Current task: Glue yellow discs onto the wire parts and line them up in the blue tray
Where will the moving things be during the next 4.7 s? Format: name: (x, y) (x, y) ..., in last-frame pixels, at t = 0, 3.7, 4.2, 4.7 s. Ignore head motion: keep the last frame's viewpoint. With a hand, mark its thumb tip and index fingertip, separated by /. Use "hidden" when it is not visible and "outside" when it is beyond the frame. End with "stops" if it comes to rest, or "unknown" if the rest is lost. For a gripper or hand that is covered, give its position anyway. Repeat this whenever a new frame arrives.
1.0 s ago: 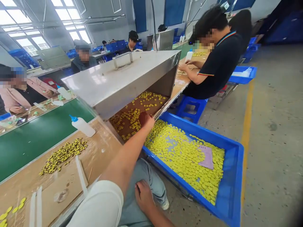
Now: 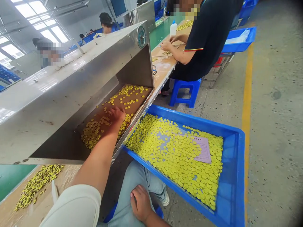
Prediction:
left hand: (122, 109)/(117, 110) outside unknown

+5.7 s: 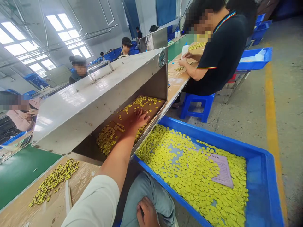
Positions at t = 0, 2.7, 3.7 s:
left hand: (149, 117)/(146, 111) (144, 117)/(141, 118) (144, 119)/(142, 122)

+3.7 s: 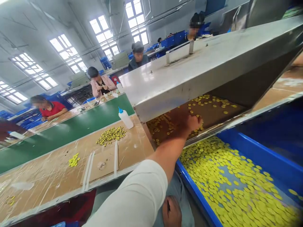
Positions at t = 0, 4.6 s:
left hand: (203, 120)/(198, 122) (203, 111)/(194, 106)

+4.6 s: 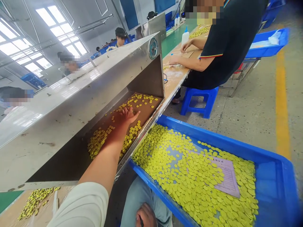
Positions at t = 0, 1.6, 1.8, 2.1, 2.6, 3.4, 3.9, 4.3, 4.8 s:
handful of yellow discs: hidden (127, 107) (136, 118) (149, 199) outside outside outside stops
left hand: (138, 112)/(132, 110) (137, 108)/(133, 107) (139, 109)/(140, 113) (143, 186)/(138, 202) outside outside (143, 186)/(149, 182) (120, 127)/(116, 125) (115, 130)/(106, 135)

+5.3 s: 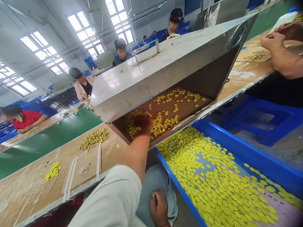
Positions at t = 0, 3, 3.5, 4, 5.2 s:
single yellow disc: hidden hidden hidden (29, 179) (51, 187)
left hand: (146, 116)/(140, 116) (32, 173)/(30, 183) (41, 169)/(42, 177) (32, 171)/(34, 181) (51, 189)/(53, 185)

